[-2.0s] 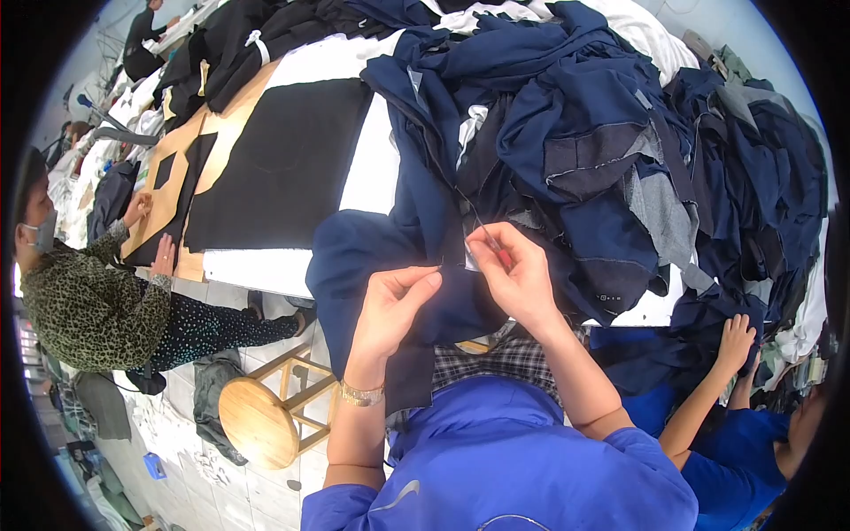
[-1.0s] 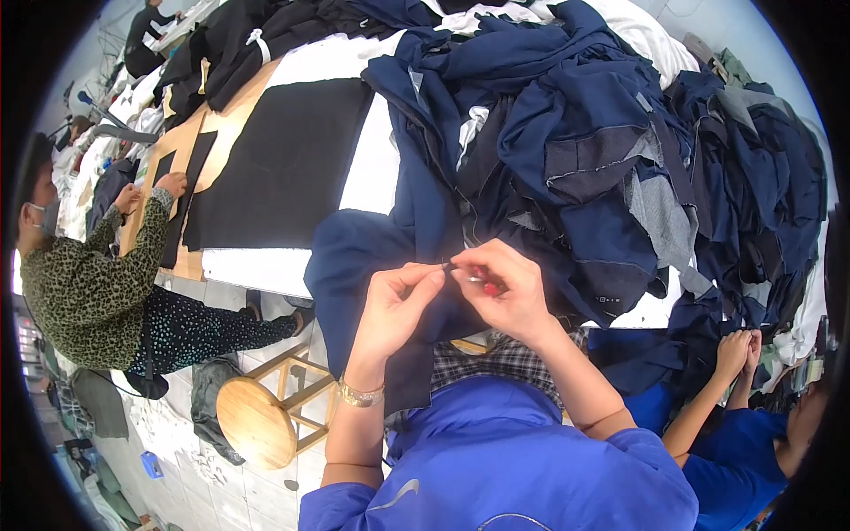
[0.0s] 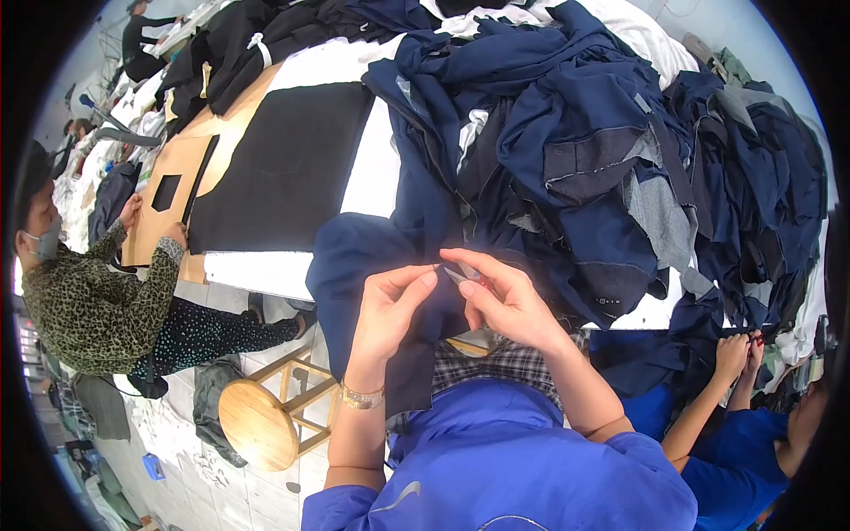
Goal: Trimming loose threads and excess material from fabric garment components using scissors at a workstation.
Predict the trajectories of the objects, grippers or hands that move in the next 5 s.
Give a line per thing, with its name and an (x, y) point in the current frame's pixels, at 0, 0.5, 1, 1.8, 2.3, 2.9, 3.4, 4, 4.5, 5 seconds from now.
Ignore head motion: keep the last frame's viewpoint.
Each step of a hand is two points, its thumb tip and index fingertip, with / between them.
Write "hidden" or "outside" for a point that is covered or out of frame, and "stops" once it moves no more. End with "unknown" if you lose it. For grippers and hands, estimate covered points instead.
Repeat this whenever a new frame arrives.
red-handled thread snips: (465, 279) (466, 280) (466, 272) (472, 270) (469, 277) (472, 277) (469, 270) (483, 243) (472, 281) (503, 237)
right hand: (464, 288)/(446, 253) (464, 292)/(447, 254) (464, 284)/(448, 248) (466, 280)/(451, 246) (465, 287)/(448, 252) (466, 287)/(448, 253) (468, 278)/(452, 246) (459, 255)/(460, 253) (457, 278)/(458, 262) (470, 249)/(471, 239)

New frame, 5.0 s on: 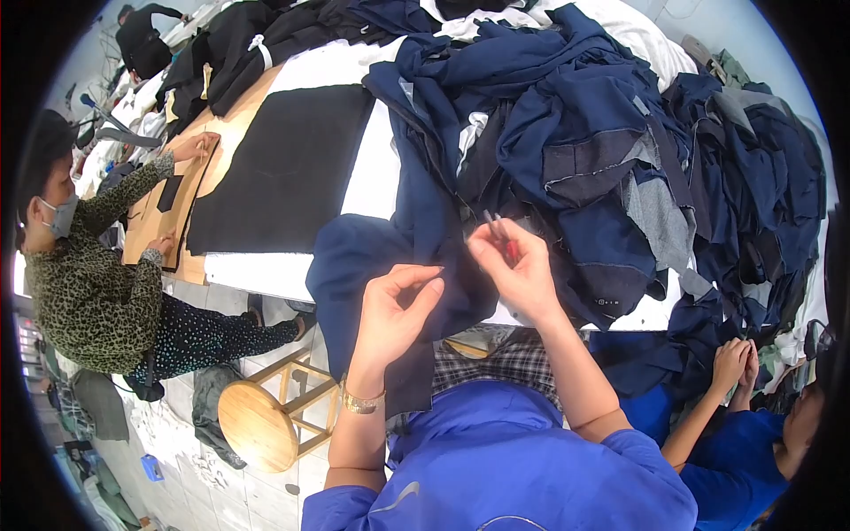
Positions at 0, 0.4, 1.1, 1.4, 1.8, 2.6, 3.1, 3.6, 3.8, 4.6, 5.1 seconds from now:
red-handled thread snips: (502, 239) (476, 259) (420, 285) (396, 296) (412, 271) (418, 269) (400, 297) (396, 302) (407, 295) (411, 300) (404, 302)
navy blue garment: (396, 258) (402, 250) (386, 285) (359, 279) (366, 290) (368, 283) (358, 281) stops
left hand: (438, 285)/(439, 272) (422, 275)/(415, 264) (385, 299)/(384, 295) (401, 353)/(399, 349) (373, 326)/(370, 321) (362, 318)/(368, 303) (355, 315)/(366, 302) (363, 316)/(376, 300) (363, 314)/(377, 299) (353, 311)/(372, 294) (357, 311)/(380, 298)
right hand: (469, 251)/(470, 241) (454, 271)/(457, 261) (456, 327)/(439, 324) (391, 313)/(375, 311) (392, 292)/(400, 296) (397, 289)/(406, 291) (400, 305)/(376, 278) (393, 312)/(369, 285) (402, 294)/(377, 275) (405, 315)/(381, 275) (396, 312)/(374, 277)

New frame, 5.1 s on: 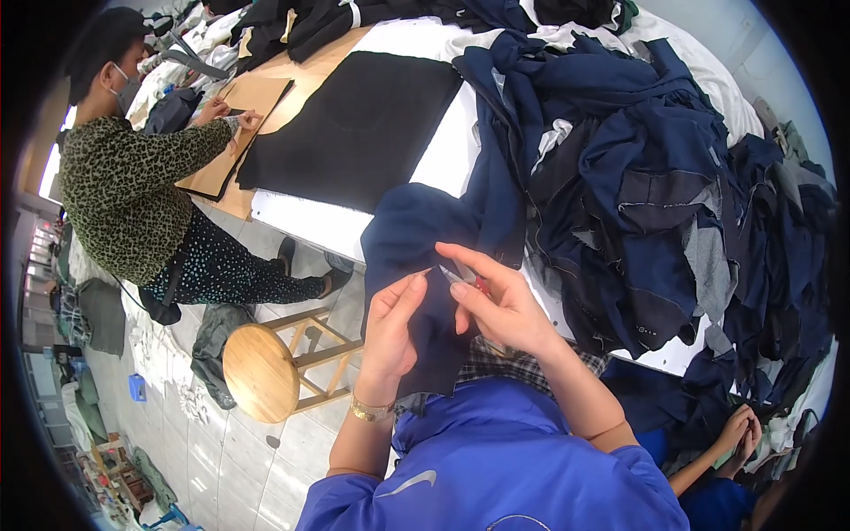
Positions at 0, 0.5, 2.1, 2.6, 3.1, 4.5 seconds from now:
red-handled thread snips: (466, 279) (478, 275) (474, 273) (479, 276) (480, 304) (500, 294)
left hand: (414, 277)/(440, 271) (414, 276)/(434, 265) (426, 283)/(447, 270) (427, 276)/(445, 263) (450, 283)/(453, 267) (455, 286)/(458, 271)
right hand: (457, 287)/(441, 247) (471, 281)/(473, 255) (467, 285)/(478, 270) (464, 284)/(483, 263) (476, 286)/(474, 266) (475, 289)/(480, 268)

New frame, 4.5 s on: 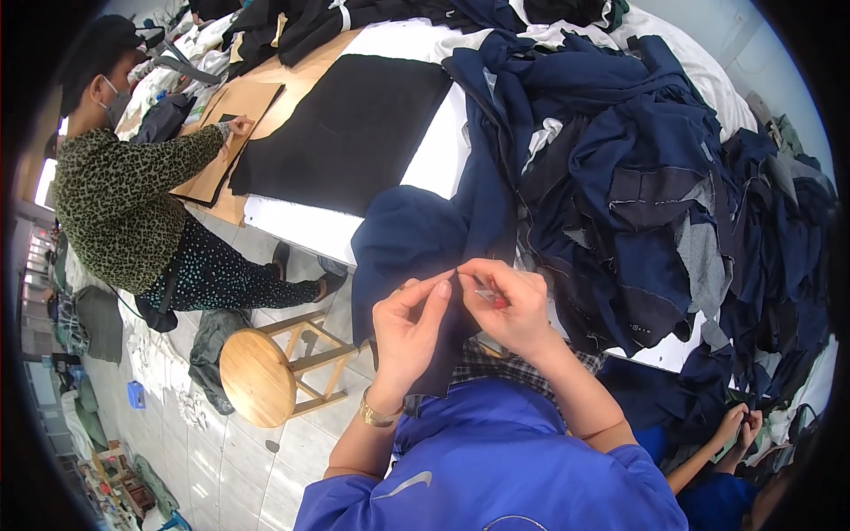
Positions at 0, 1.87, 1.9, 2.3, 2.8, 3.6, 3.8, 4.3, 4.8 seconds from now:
red-handled thread snips: (490, 295) (475, 302) (475, 303) (482, 299) (505, 269) (628, 301) (731, 350) (748, 339) (760, 329)
navy blue garment: (420, 246) (421, 245) (421, 245) (423, 245) (426, 245) (450, 259) (503, 270) (495, 271) (488, 275)
left hand: (446, 288)/(449, 272) (442, 287)/(448, 274) (442, 288)/(448, 275) (439, 288)/(446, 275) (424, 283)/(443, 273) (497, 336)/(491, 286) (453, 309)/(450, 279) (331, 201)/(326, 191) (432, 303)/(433, 284)
right hand: (466, 289)/(470, 269) (465, 291)/(469, 273) (465, 290)/(469, 272) (464, 291)/(469, 272) (474, 268)/(473, 267) (598, 304)/(615, 307) (708, 362)/(710, 346) (792, 413)/(784, 406) (752, 325)/(747, 310)

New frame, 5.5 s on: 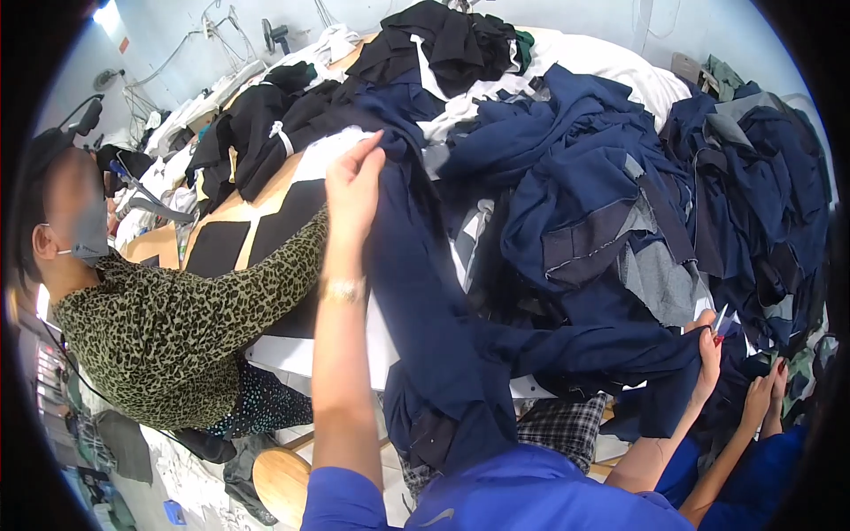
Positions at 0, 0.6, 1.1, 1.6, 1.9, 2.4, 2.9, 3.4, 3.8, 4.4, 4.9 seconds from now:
red-handled thread snips: (719, 328) (695, 333) (692, 349) (648, 328) (658, 346) (507, 346) (482, 340) (504, 328) (469, 361) (469, 364) (472, 374)
navy blue garment: (438, 325) (434, 365) (437, 369) (512, 353) (530, 363) (467, 374) (443, 364) (453, 367) (441, 367) (439, 371) (444, 375)
left hand: (385, 161)/(386, 144) (353, 338)/(349, 367) (372, 297)/(366, 290) (500, 374)/(500, 363) (528, 318)/(532, 300) (466, 350)/(464, 348) (420, 365)/(414, 360) (436, 359)/(441, 352) (428, 359)/(441, 349) (423, 360)/(448, 356) (445, 367)/(450, 353)
right hand: (704, 330)/(700, 329) (685, 340)/(680, 342) (685, 364)/(667, 362) (619, 312)/(632, 333) (624, 325)/(640, 346) (481, 354)/(482, 329) (459, 357)/(462, 353) (481, 334)/(473, 330) (468, 368)/(452, 340) (463, 373)/(446, 344) (472, 356)/(447, 333)

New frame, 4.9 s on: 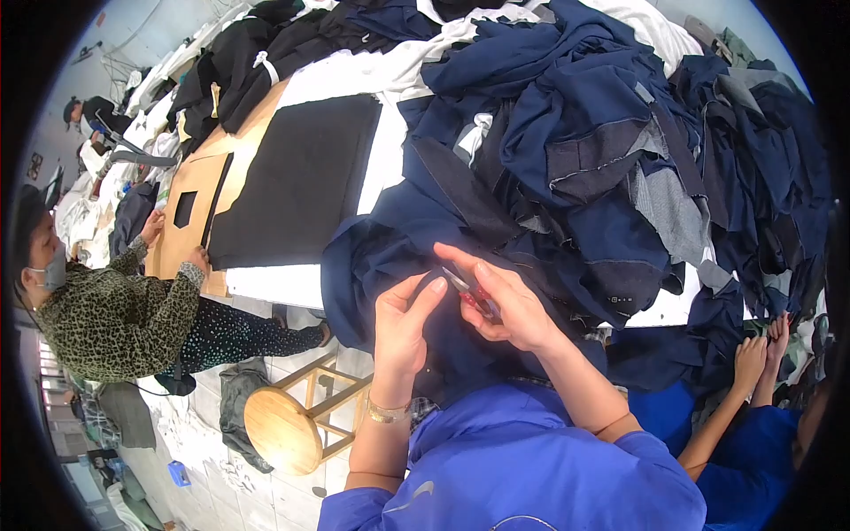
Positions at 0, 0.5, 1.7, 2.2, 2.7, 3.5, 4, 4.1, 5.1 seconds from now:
red-handled thread snips: (470, 293) (485, 279) (478, 295) (480, 292) (491, 281) (484, 289) (486, 292) stops
right hand: (471, 272)/(443, 247) (483, 263)/(463, 234) (482, 273)/(454, 250) (480, 270)/(451, 250) (487, 262)/(463, 236) (482, 279)/(458, 251) stops

